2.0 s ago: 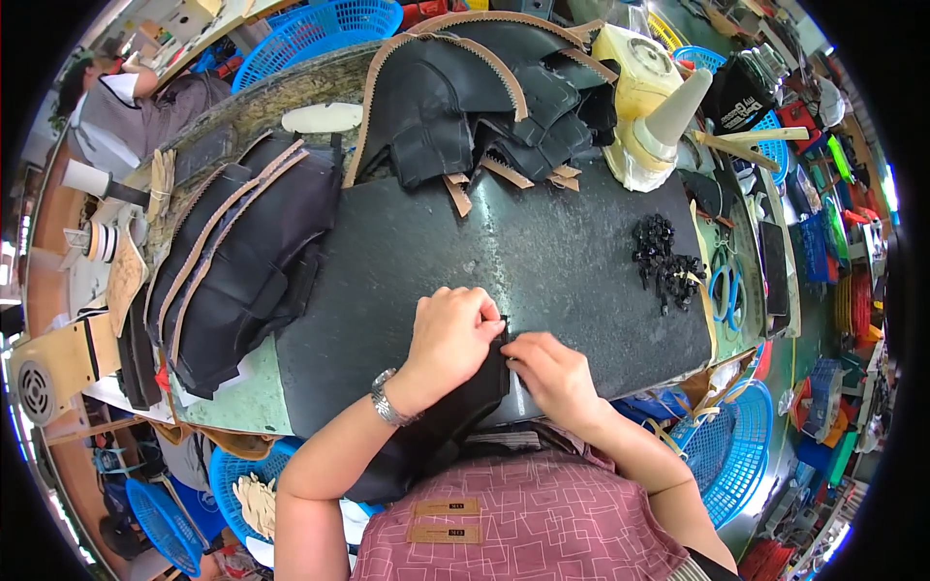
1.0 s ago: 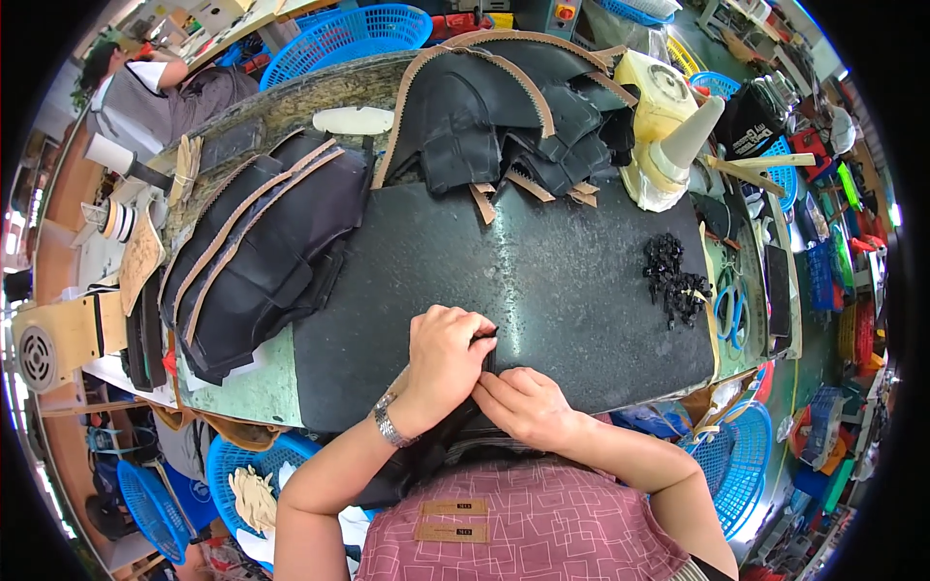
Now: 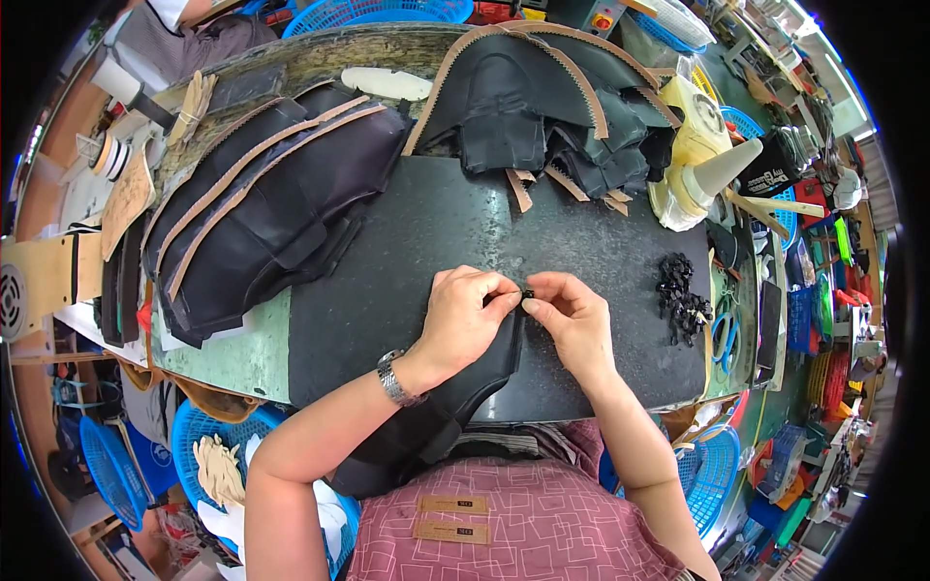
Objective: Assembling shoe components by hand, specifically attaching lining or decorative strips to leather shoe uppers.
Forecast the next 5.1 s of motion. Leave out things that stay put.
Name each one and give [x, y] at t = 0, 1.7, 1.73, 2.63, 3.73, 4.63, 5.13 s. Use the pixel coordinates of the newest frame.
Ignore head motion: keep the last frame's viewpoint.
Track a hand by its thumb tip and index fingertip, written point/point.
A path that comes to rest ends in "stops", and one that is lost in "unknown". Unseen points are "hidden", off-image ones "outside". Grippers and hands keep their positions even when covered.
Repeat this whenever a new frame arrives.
black leather heel panel with tan trim: [443, 407] [399, 412] [397, 411] [411, 432] [430, 399] [473, 410] [465, 426]
black leather toe upper with tan trim: [506, 102] [537, 149] [537, 179] [513, 234] [547, 252] [544, 264] [540, 267]
left hand: [515, 296]/[510, 295] [421, 283]/[420, 286] [424, 288]/[423, 291] [491, 346]/[484, 338] [468, 301]/[463, 296] [489, 378]/[482, 344] [495, 378]/[486, 366]
right hand: [525, 302]/[530, 278] [506, 221]/[495, 182] [505, 256]/[492, 217] [509, 277]/[513, 266] [492, 311]/[481, 278] [463, 303]/[465, 294] [465, 299]/[466, 288]

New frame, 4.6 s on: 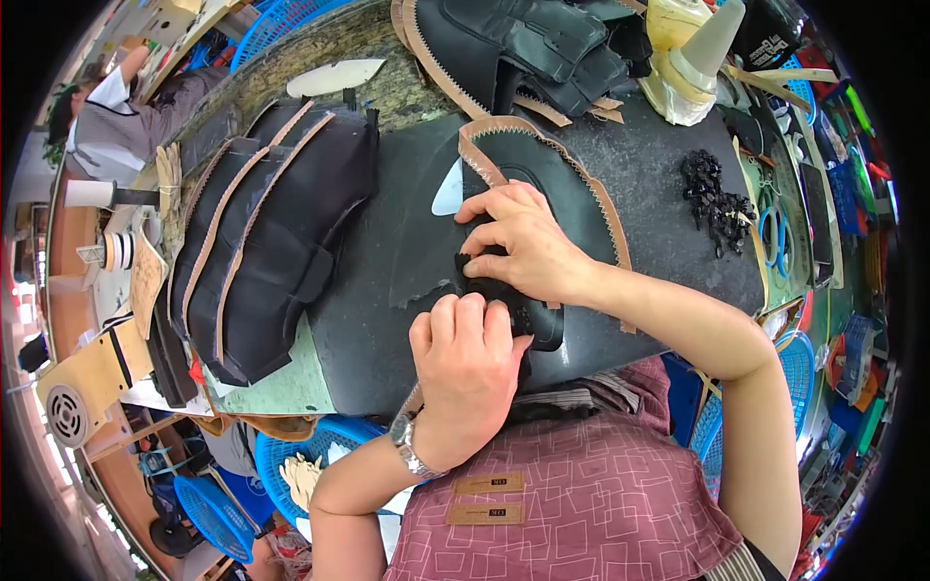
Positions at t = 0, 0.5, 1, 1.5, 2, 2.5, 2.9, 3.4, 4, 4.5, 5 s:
black leather heel panel with tan trim: [509, 381] [509, 397] [423, 372] [428, 377] [430, 378] [428, 378] [431, 380] [437, 389] stops
black leather toe upper with tan trim: [549, 203] [546, 208] [526, 214] [532, 209] [532, 211] [529, 220] [522, 219] [520, 233] stops
small black zipper slider: hidden hidden [418, 276] [427, 283] [437, 293] hidden hidden hidden hidden hidden hidden
left hand: [521, 342]/[501, 309] [530, 339]/[516, 330] [416, 287]/[415, 277] [428, 291]/[427, 285] [435, 300]/[432, 295] [447, 302]/[444, 299] [458, 300]/[459, 305] [459, 298]/[464, 302] [470, 293]/[458, 304] [465, 292]/[455, 303] [471, 299]/[459, 309]
right hand: [474, 270]/[475, 259] [476, 265]/[475, 252] [480, 295]/[475, 277] [472, 303]/[475, 292] [473, 301]/[474, 292] [473, 299]/[472, 294] [479, 300]/[477, 288] [505, 335]/[491, 323] [500, 318]/[487, 307] [496, 333]/[492, 328] [498, 335]/[491, 327]

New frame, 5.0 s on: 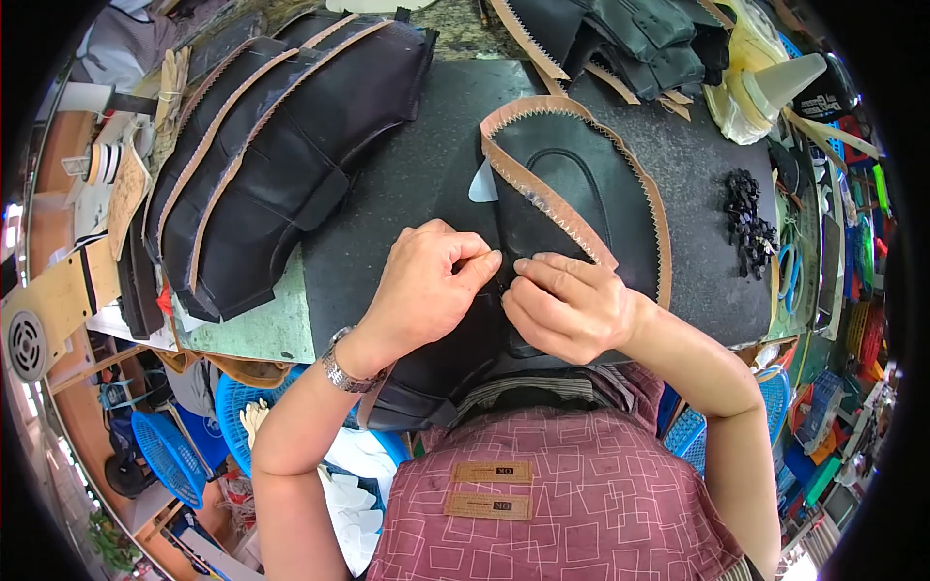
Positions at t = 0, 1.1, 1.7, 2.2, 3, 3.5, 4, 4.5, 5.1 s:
black leather heel panel with tan trim: [443, 356] [434, 351] [427, 354] [520, 410] hidden hidden [549, 412] stops
black leather toe upper with tan trim: [567, 200] [544, 202] [552, 198] [622, 419] [639, 372] [643, 419] [632, 404] stops
black leather heel panel with tan trim: [288, 167] [288, 167] [288, 167] [288, 167] [482, 398] [518, 398] [497, 415] [516, 366] [515, 370]
small black zipper slider: hidden hidden hidden hidden hidden hidden hidden [624, 243] [603, 266]
left hand: [498, 260]/[479, 269] [429, 179]/[407, 156] [470, 189]/[439, 128] [615, 314]/[631, 291] [587, 385]/[570, 344] [640, 365]/[611, 352] [614, 325]/[623, 310] [600, 266]/[595, 261] [601, 261]/[599, 260]
right hand: [520, 306]/[517, 296] [547, 290]/[538, 278] [562, 278]/[552, 260] [640, 354]/[646, 333] [685, 341]/[705, 324] [686, 429]/[695, 408] [729, 260]/[731, 257] [629, 240]/[613, 213] [618, 306]/[617, 290]

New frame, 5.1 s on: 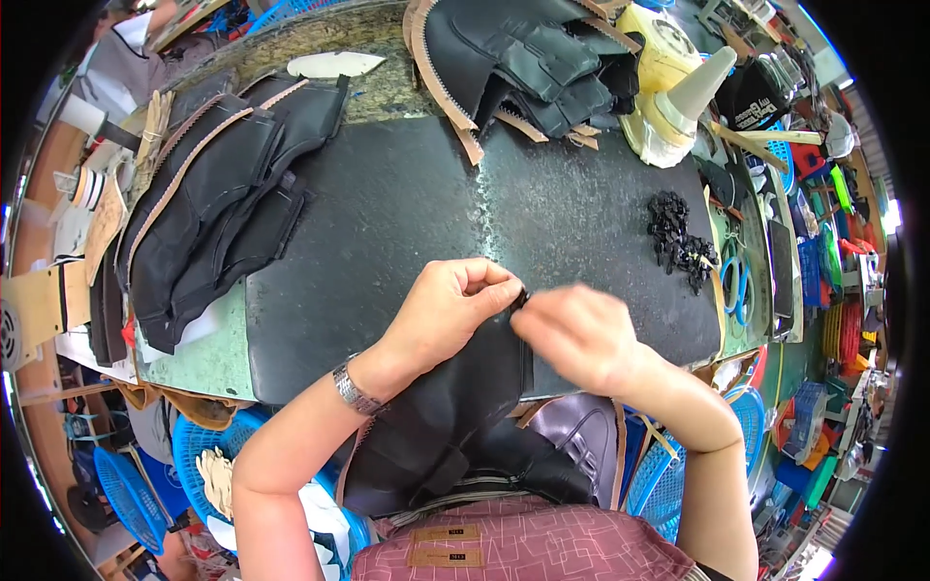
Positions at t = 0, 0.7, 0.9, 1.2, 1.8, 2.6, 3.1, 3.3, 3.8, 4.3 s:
black leather heel panel with tan trim: [443, 407] [398, 418] [383, 426] [413, 452] [413, 450] [395, 419] [398, 420] [395, 419] [377, 405] [375, 403]
black leather toe upper with tan trim: [501, 58] [508, 45] [445, 198] [432, 232] [459, 226] [467, 225] [477, 226] [481, 222] [477, 238] [481, 258]
small black zipper slider: [520, 298] [431, 314] [400, 339] hidden hidden hidden hidden hidden hidden hidden
left hand: [516, 292]/[517, 292] [407, 282]/[400, 286] [390, 311]/[379, 307] [460, 348]/[445, 340] [453, 345]/[441, 339] [437, 310]/[440, 317] [427, 298]/[425, 300] [416, 305]/[416, 302] [386, 296]/[388, 304] [396, 286]/[390, 294]
right hand: [535, 333]/[527, 314] [480, 75]/[474, 70] [410, 202]/[424, 202] [409, 277]/[414, 276] [450, 287]/[428, 262] [460, 305]/[444, 290] [450, 307]/[444, 282] [440, 310]/[434, 287] [433, 300]/[419, 286] [440, 323]/[388, 273]

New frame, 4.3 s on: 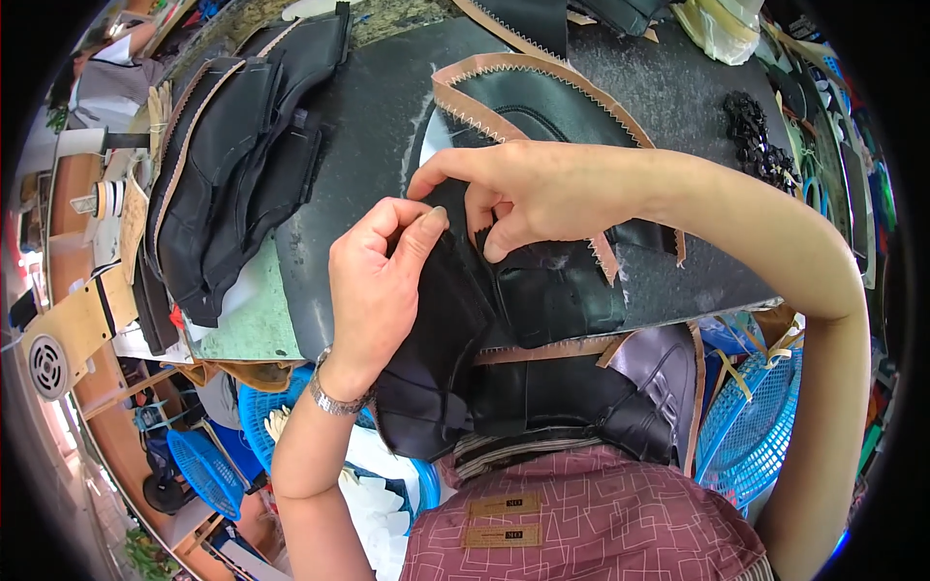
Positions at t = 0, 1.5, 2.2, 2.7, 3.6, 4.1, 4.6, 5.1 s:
black leather heel panel with tan trim: [433, 349] [442, 357] [447, 362] [453, 364] [453, 362] [455, 366] [461, 368] [465, 366]
black leather toe upper with tan trim: [538, 167] [550, 169] [550, 166] [552, 169] [549, 173] [561, 179] [566, 179] [570, 174]
left hand: [439, 213]/[435, 223] [479, 249]/[465, 252] [490, 246]/[471, 249] [496, 255]/[483, 257] [499, 260]/[479, 262] [491, 248]/[485, 259] [490, 240]/[479, 252] [500, 249]/[488, 258]
right hand: [498, 251]/[429, 199] [490, 239]/[427, 174] [500, 248]/[441, 181] [515, 250]/[461, 198] [511, 264]/[474, 209] [540, 299]/[514, 278] [543, 318]/[525, 302] [549, 306]/[533, 287]

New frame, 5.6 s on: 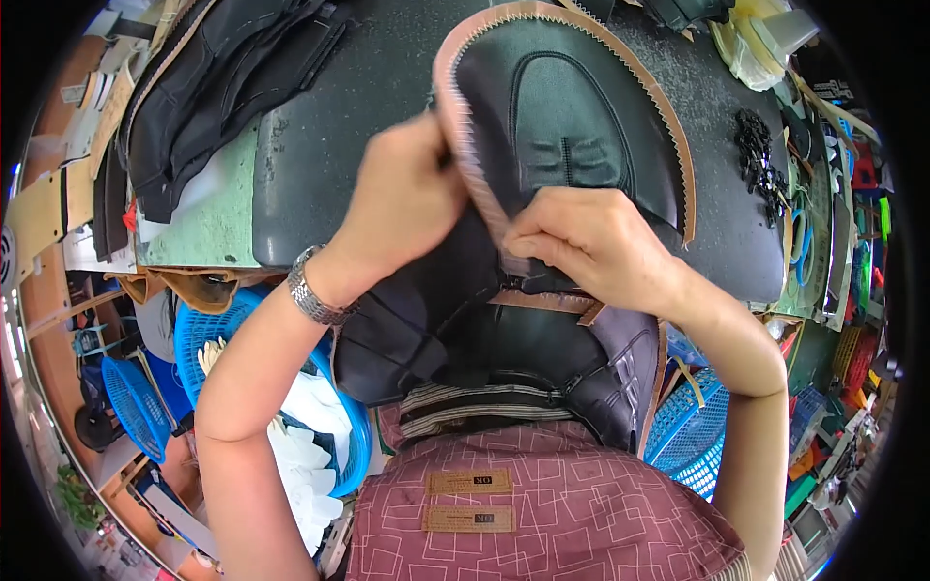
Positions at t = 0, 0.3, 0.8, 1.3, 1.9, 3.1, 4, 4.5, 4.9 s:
black leather heel panel with tan trim: [414, 312] [416, 314] [473, 356] stops
black leather toe upper with tan trim: [564, 138] [564, 139] [631, 361] stops
black leather heel panel with tan trim: [203, 80] [203, 80] [203, 80] [256, 20] [347, 113] [464, 216] [411, 250] [414, 257] [410, 258]
small black zipper slider: hidden hidden hidden hidden [702, 154] [600, 135] [544, 137] [557, 153] hidden
left hand: [467, 144]/[472, 128] [484, 134]/[479, 106] [598, 164]/[644, 120] [280, 7]/outside [442, 49]/[431, 40] [576, 132]/[570, 138] [529, 130]/[528, 132] [534, 135]/[526, 142] [539, 131]/[531, 136]
right hand: [520, 253]/[520, 243] [559, 220]/[547, 213] [745, 166]/[744, 145] [731, 178]/[745, 166] [688, 160]/[687, 142] [601, 157]/[603, 99] [549, 131]/[549, 114] [557, 142]/[556, 162] [542, 160]/[549, 174]

